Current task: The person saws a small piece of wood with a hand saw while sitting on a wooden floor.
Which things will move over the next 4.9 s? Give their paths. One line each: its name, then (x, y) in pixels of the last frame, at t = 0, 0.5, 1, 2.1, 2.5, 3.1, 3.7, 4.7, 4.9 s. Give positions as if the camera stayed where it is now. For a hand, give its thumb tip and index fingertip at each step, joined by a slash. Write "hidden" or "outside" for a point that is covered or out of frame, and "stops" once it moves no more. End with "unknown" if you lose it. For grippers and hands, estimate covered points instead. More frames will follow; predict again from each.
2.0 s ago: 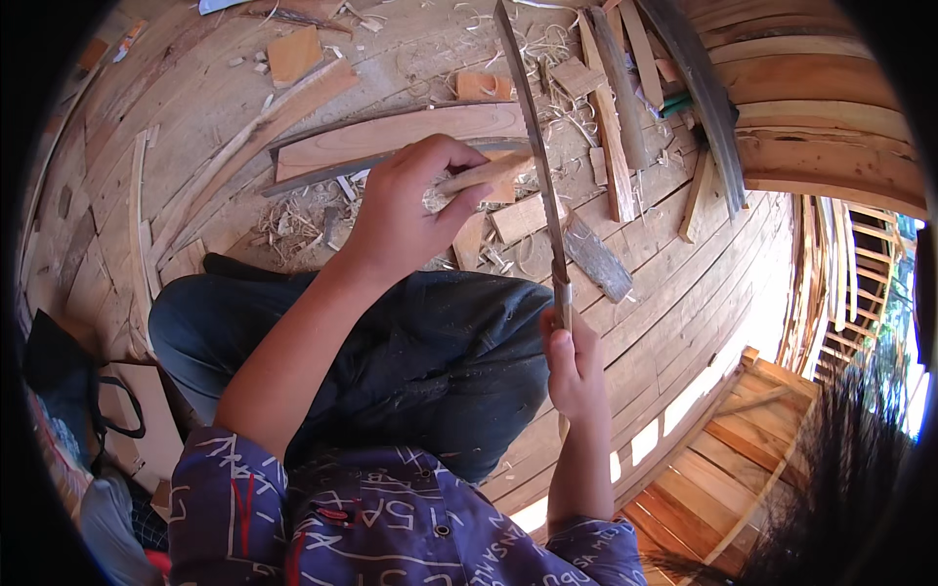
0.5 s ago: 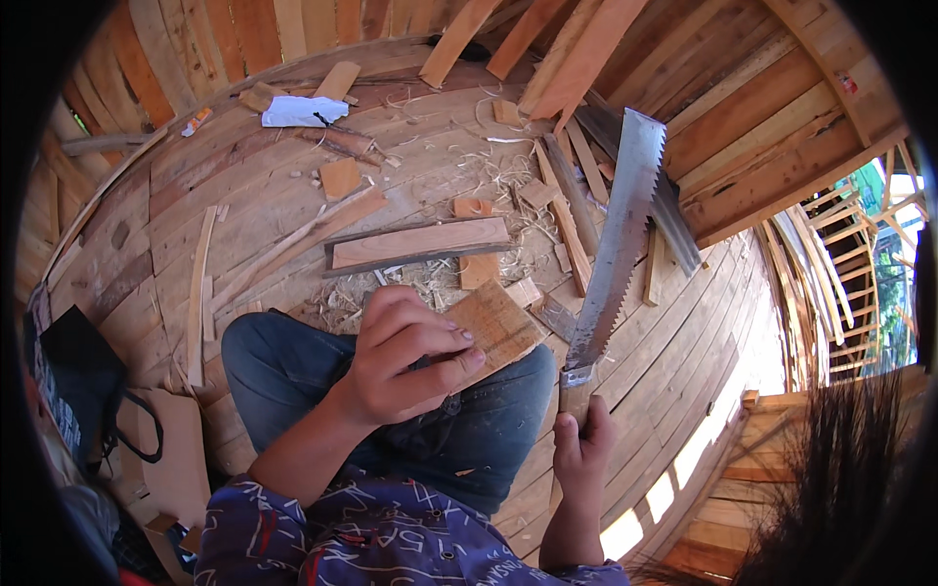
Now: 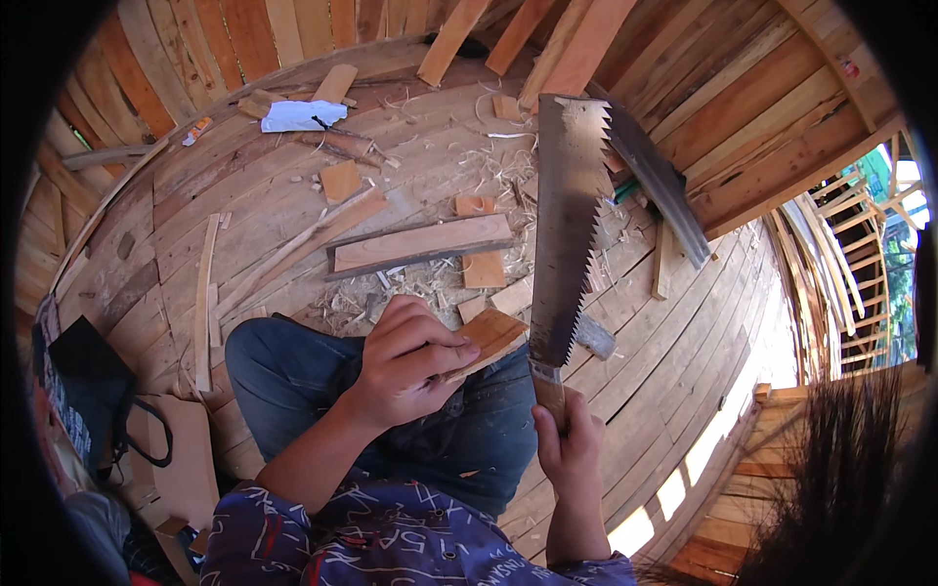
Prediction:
hand saw with wooden handle: (554, 322) (536, 322) (527, 308) (475, 237) (478, 239) (473, 228) (481, 215) (484, 235) (485, 229)
small flat wood piece: (487, 340) (484, 342) (483, 306) (449, 236) (455, 238) (451, 233) (457, 218) (463, 236) (463, 229)
left hand: (473, 359)/(469, 356) (476, 357)/(470, 350) (471, 328)/(477, 319) (447, 246)/(442, 241) (448, 249)/(446, 243) (449, 242)/(443, 240) (453, 230)/(448, 225) (456, 246)/(453, 243) (456, 240)/(451, 239)
right hand: (528, 412)/(548, 391) (526, 408)/(546, 390) (535, 378)/(555, 364) (491, 264)/(500, 266) (496, 266)/(508, 270) (489, 254)/(502, 259) (492, 248)/(504, 253) (495, 266)/(507, 269) (496, 260)/(508, 264)

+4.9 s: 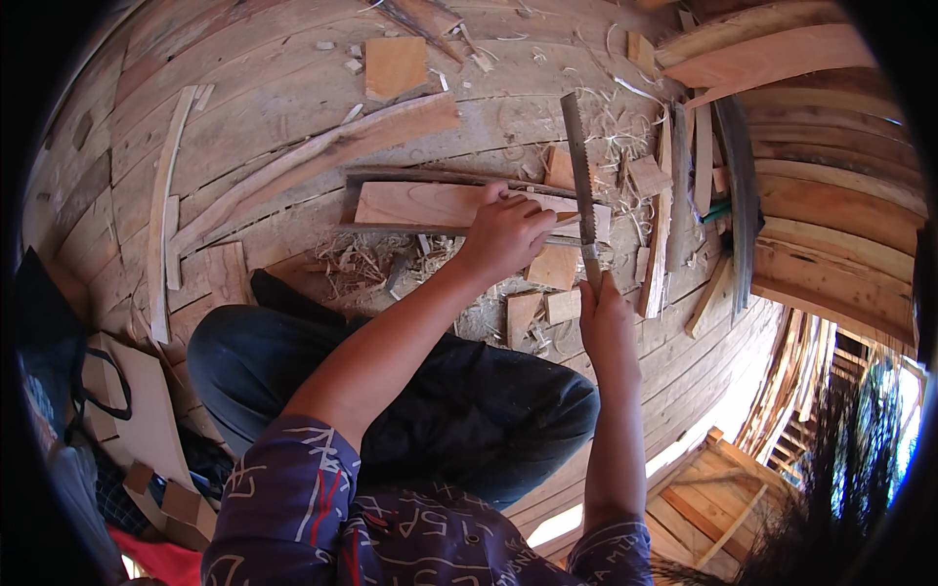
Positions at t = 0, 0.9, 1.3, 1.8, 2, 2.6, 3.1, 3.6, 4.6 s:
hand saw with wooden handle: (588, 229) (580, 235) (629, 229) (580, 237) (590, 231) (622, 232) (625, 260) (664, 415) (641, 453)
small flat wood piece: (561, 218) (557, 222) (591, 209) (555, 227) (563, 219) (587, 211) (596, 239) (634, 459) (564, 472)
left hand: (545, 228)/(541, 226) (540, 232)/(537, 232) (573, 223)/(567, 224) (540, 241)/(535, 238) (543, 232)/(540, 230) (559, 228)/(558, 225) (561, 252)/(575, 243) (585, 462)/(643, 471) (574, 474)/(562, 464)
right hand: (587, 281)/(596, 289) (582, 289)/(593, 295) (610, 289)/(619, 296) (576, 291)/(589, 293) (585, 287)/(598, 293) (597, 292)/(611, 296) (601, 316)/(613, 317) (598, 457)/(610, 447) (591, 498)/(599, 492)

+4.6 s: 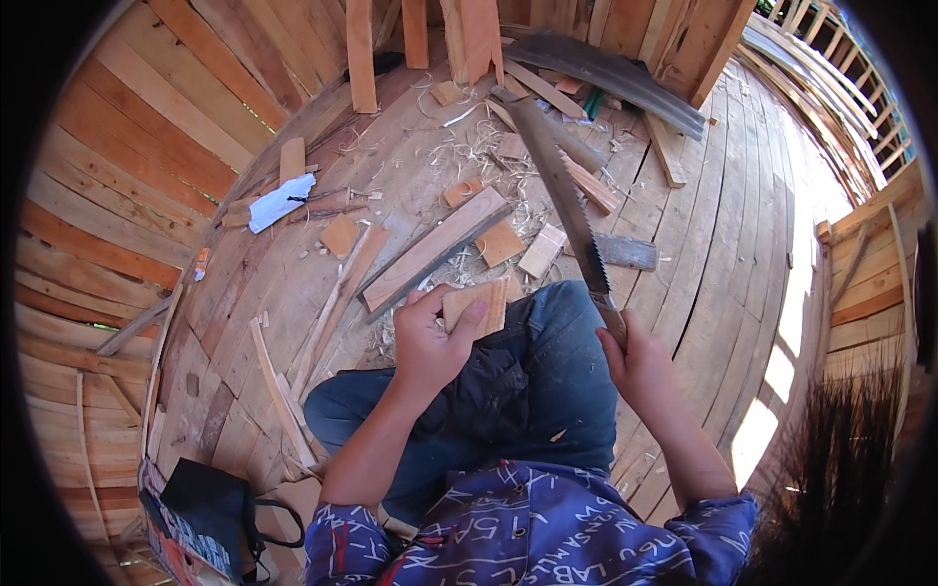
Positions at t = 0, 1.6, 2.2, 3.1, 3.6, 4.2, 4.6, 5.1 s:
hand saw with wooden handle: (592, 270) (583, 241) (528, 228) (516, 221) (509, 213) (524, 217) (500, 201) (504, 201)
small flat wood piece: (476, 308) (478, 211) (481, 211) (485, 214) (485, 212) stops
left hand: (480, 303)/(470, 304) (483, 211)/(468, 207) (490, 218)/(467, 202) (494, 220)/(468, 207) (496, 218)/(469, 207) stops
right hand: (595, 337)/(611, 331) (584, 251)/(587, 269) (541, 235)/(547, 260) (526, 226)/(541, 253) (522, 222)/(539, 249) (537, 226)/(554, 252) (511, 210)/(529, 236) (518, 214)/(530, 237)

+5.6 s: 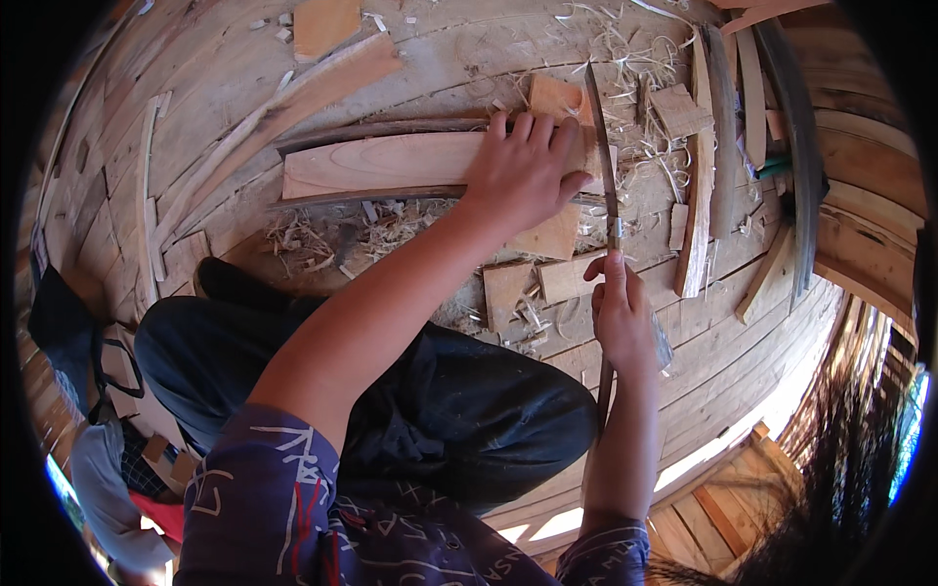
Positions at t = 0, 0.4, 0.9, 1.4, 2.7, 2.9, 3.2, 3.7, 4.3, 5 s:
hand saw with wooden handle: (613, 208) (602, 144) (608, 151) (614, 180) (617, 196) (617, 179) (622, 189) (618, 185) (620, 188) (626, 209)
right hand: (614, 249)/(592, 283) (606, 180)/(584, 222) (617, 181)/(596, 227) (618, 219)/(604, 273) (619, 210)/(601, 258) (620, 204)/(603, 253) (622, 219)/(602, 266) (620, 207)/(602, 260) (619, 209)/(599, 257) (629, 225)/(614, 274)

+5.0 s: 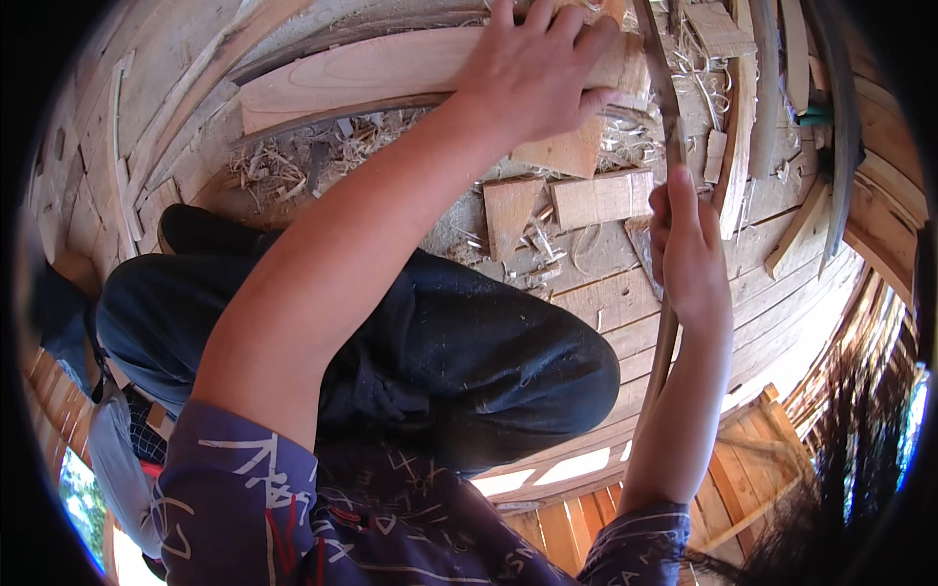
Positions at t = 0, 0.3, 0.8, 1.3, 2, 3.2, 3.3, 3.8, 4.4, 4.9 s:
hand saw with wooden handle: (673, 126) (661, 101) (668, 115) (670, 237) (579, 517) (561, 456) (544, 447) (699, 196) (612, 85) (617, 89)
small flat wood piece: (616, 64) (612, 44) (625, 67) (617, 163) (494, 498) (528, 488) (462, 437) (644, 128) (572, 58) (577, 52)
left hand: (609, 73)/(602, 8) (614, 69)/(599, 6) (612, 85)/(604, 17) (588, 222)/(605, 77) (309, 177)/(293, 119) (303, 193)/(292, 149) (300, 195)/(290, 152) (458, 177)/(415, 58) (576, 95)/(557, 18) (580, 84)/(554, 21)
right hand: (676, 144)/(653, 203) (665, 142)/(640, 191) (665, 146)/(635, 194) (647, 306)/(601, 336) (568, 538)/(478, 545) (556, 504)/(458, 526) (555, 488)/(466, 497) (680, 277)/(631, 282) (620, 139)/(607, 177) (623, 147)/(615, 181)

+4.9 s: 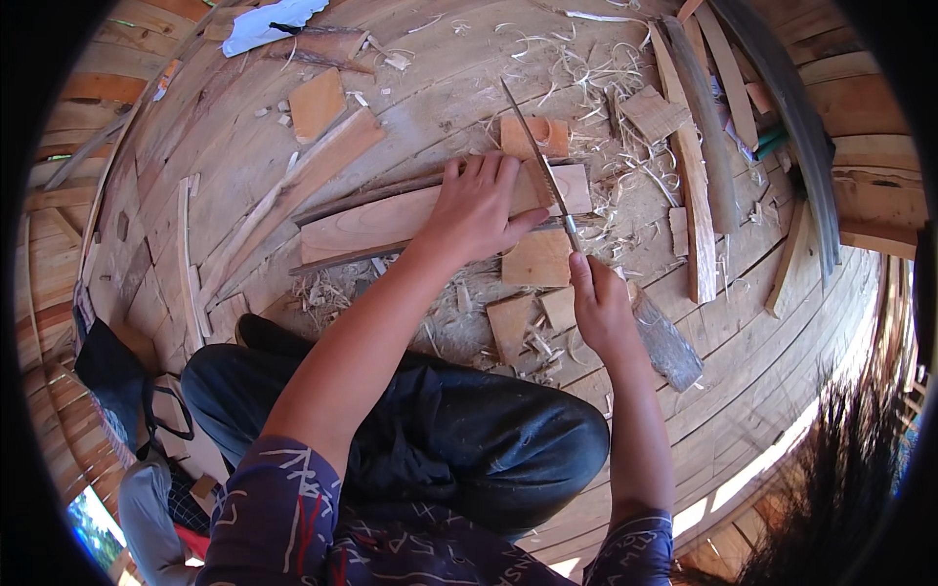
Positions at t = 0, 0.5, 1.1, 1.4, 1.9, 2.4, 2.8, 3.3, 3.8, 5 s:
hand saw with wooden handle: (563, 208) (573, 238) (573, 229) (592, 274) (579, 227) (579, 221) (601, 290) (598, 265) (581, 214) (600, 268)
right hand: (573, 255)/(580, 281) (580, 290)/(586, 313) (578, 276)/(582, 305) (597, 323)/(598, 346) (588, 280)/(589, 310) (585, 269)/(585, 304) (605, 334)/(602, 362) (599, 311)/(596, 339) (591, 259)/(589, 300) (604, 307)/(595, 341)

